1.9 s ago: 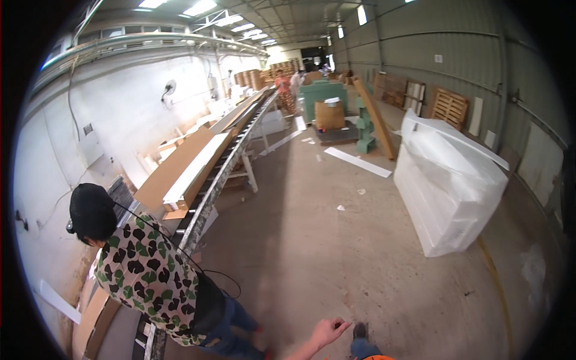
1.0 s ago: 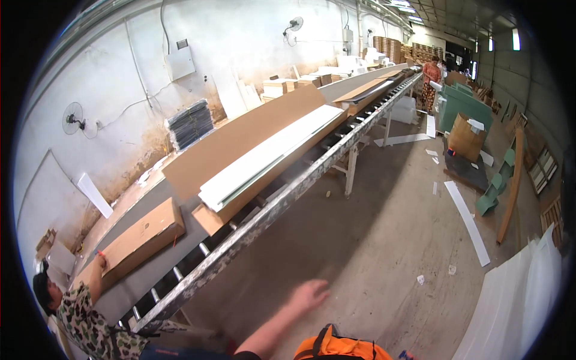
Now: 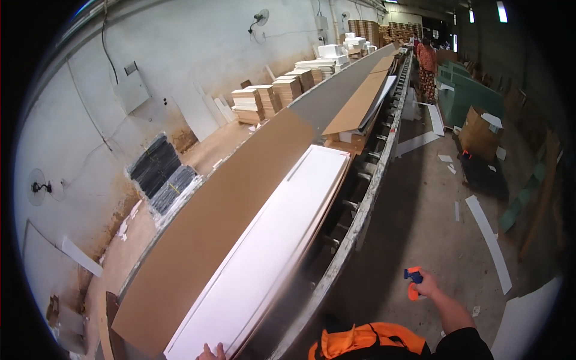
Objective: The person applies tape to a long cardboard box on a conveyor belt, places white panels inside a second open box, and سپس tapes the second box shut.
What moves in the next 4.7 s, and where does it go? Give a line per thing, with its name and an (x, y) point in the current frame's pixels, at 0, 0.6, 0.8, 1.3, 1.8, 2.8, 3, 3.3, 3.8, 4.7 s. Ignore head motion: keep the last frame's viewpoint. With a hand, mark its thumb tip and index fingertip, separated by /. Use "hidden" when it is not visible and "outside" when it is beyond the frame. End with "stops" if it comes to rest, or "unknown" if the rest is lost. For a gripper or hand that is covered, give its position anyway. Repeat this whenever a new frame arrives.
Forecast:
orange and blue tape dispenser: (413, 282) (341, 205) (333, 206) (341, 234) (344, 248) (329, 191) (329, 191) (329, 191) (330, 176) (288, 205)
long DOZILY cardboard box: (236, 234) (262, 203) (264, 204) (217, 293) (252, 261) (258, 240) (257, 233) (255, 248) (252, 259) (233, 326)
long white panel: (268, 245) (289, 215) (289, 214) (246, 315) (279, 281) (281, 269) (275, 265) (272, 278) (271, 286) (225, 347)
left hand: (219, 346)/(206, 346) (293, 291)/(293, 288) (290, 294)/(288, 293) (297, 324)/(294, 326) outside/(268, 359) (321, 301)/(283, 290) unknown
right hand: (413, 288)/(418, 272) (351, 212)/(339, 189) (342, 208)/(330, 193) (352, 234)/(337, 224) (357, 251)/(343, 233) (306, 239)/(300, 219) (306, 245)/(298, 223) (304, 246)/(294, 226) (343, 191)/(337, 182) (304, 325)/(273, 311)

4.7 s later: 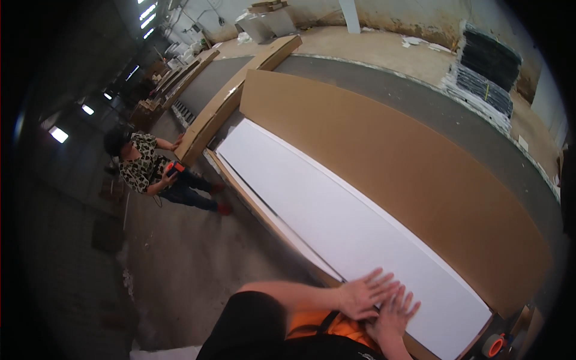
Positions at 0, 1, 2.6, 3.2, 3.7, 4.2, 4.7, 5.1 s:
long DOZILY cardboard box: (369, 193) (369, 193) (420, 231) (388, 272) (397, 285) (379, 265) (380, 262) (386, 265)
long white panel: (347, 229) (285, 175) (390, 264) hidden hidden hidden hidden hidden
left hand: (376, 314)/(396, 288) (246, 170)/(242, 149) (347, 277)/(359, 262) (326, 267)/(329, 255) (310, 253)/(302, 235) (322, 264)/(320, 252) (342, 318)/(373, 298) (394, 290)/(418, 263)
right hand: (370, 320)/(394, 291) (314, 269)/(333, 233) (423, 293)/(441, 282) (399, 351)/(413, 334) (390, 340)/(400, 329) (391, 340)/(398, 327) (379, 334)/(386, 320) (374, 328)/(383, 320)

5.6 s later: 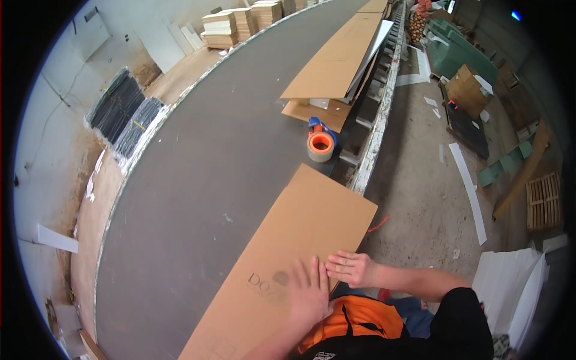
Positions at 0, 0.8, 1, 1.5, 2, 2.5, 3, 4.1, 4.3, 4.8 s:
orange and blue tape dispenser: (320, 140) (380, 240) (329, 257) (342, 288) (273, 352) outside outside outside stops
long DOZILY cardboard box: (265, 283) (258, 298) (257, 307) (253, 312) (254, 309) (248, 320) outside outside outside outside
left hand: (332, 295)/(318, 263) (322, 304)/(328, 278) (320, 308)/(331, 284) (316, 312)/(316, 290) outside/(271, 348) outside/(272, 353) outside outside outside outside
right hand: (342, 274)/(331, 270) (385, 241)/(378, 206) (341, 264)/(329, 250) (350, 294)/(344, 278) (281, 342)/(270, 333) (300, 358)/(301, 352) (262, 346)/(250, 331) outside outside outside

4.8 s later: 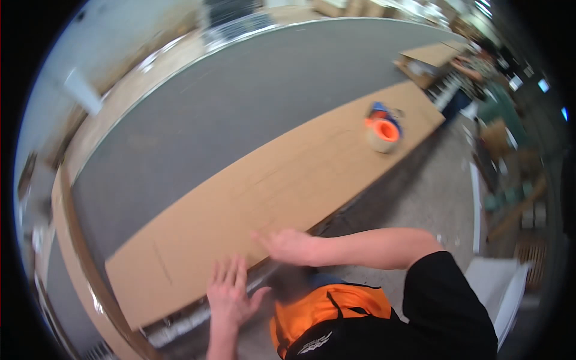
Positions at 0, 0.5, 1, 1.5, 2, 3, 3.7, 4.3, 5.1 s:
orange and blue tape dispenser: (383, 129) (383, 129) (390, 131) (367, 148) (326, 232) (329, 277) (314, 261) (285, 334) (202, 322)
long DOZILY cardboard box: (270, 196) (316, 171) (330, 159) (333, 158) (300, 182) (264, 205) (259, 206) (226, 231) (187, 259)
left hand: (266, 286)/(247, 257) (256, 272)/(254, 238) (304, 244)/(310, 214) (301, 243)/(312, 212) (285, 252)/(296, 226) (225, 282)/(232, 256) (210, 287)/(220, 270) (177, 305)/(176, 286) (177, 306)/(182, 298)
right hand: (283, 247)/(266, 229) (360, 211)/(357, 200) (366, 151)/(380, 134) (365, 150)/(359, 134) (323, 241)/(322, 229) (333, 275)/(338, 253) (321, 266)/(319, 253) (293, 327)/(297, 309) (222, 326)/(220, 311)

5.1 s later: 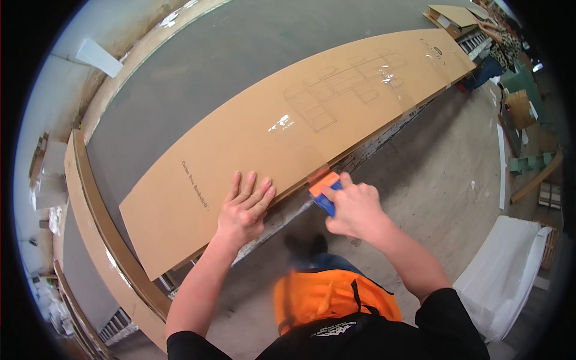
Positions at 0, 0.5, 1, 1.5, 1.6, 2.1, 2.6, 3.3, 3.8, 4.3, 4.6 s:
orange and blue tape dispenser: (328, 193) (336, 219) (154, 239) (213, 280) (212, 278) (207, 270) (200, 232) (255, 272) (266, 281) (247, 239) (238, 236)
long DOZILY cardboard box: (297, 121) (259, 150) (192, 202) (193, 212) (192, 210) (200, 202) (215, 184) (241, 168) (221, 191) (206, 192) (209, 190)
left hand: (259, 209)/(272, 191) (218, 242)/(208, 211) (196, 256)/(154, 236) (196, 261)/(182, 237) (201, 261)/(181, 235) (200, 254)/(178, 230) (211, 246)/(182, 218) (234, 234)/(210, 201) (234, 265)/(246, 260) (157, 278)/(156, 279) (164, 272)/(160, 272)
right hand: (334, 215)/(329, 196) (334, 241)/(338, 224) (160, 252)/(157, 232) (219, 301)/(211, 277) (218, 300)/(209, 275) (221, 292)/(217, 271) (201, 237)/(206, 218) (269, 288)/(259, 270) (296, 283)/(262, 293) (282, 240)/(244, 248) (272, 241)/(238, 243)

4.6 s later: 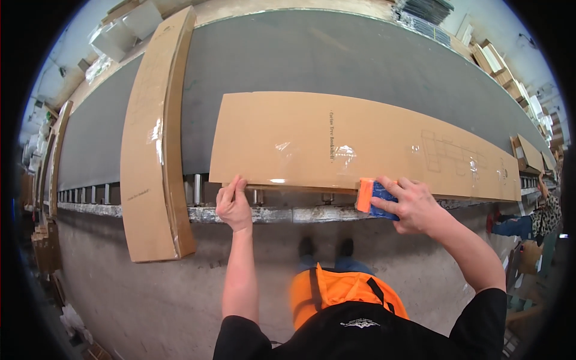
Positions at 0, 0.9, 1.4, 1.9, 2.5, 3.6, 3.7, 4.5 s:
orange and blue tape dispenser: (377, 198) (360, 198) (451, 206) (484, 207) (484, 207) (513, 209) (513, 211) (508, 214)
long DOZILY cardboard box: (373, 148) (385, 151) (421, 159) (445, 162) (471, 167) (492, 172) (490, 170) (437, 158)
left hand: (243, 180)/(238, 177) (323, 198)/(319, 150) (367, 205)/(375, 160) (394, 199)/(412, 160) (451, 204)/(463, 174) (496, 204)/(502, 183) (496, 203)/(502, 183) (422, 206)/(429, 174)
right hand: (400, 218)/(378, 203) (365, 219)/(355, 203) (455, 223)/(448, 207) (484, 221)/(479, 212) (479, 225)/(480, 220) (508, 220)/(507, 212) (507, 218)/(507, 211) (510, 224)/(510, 203)

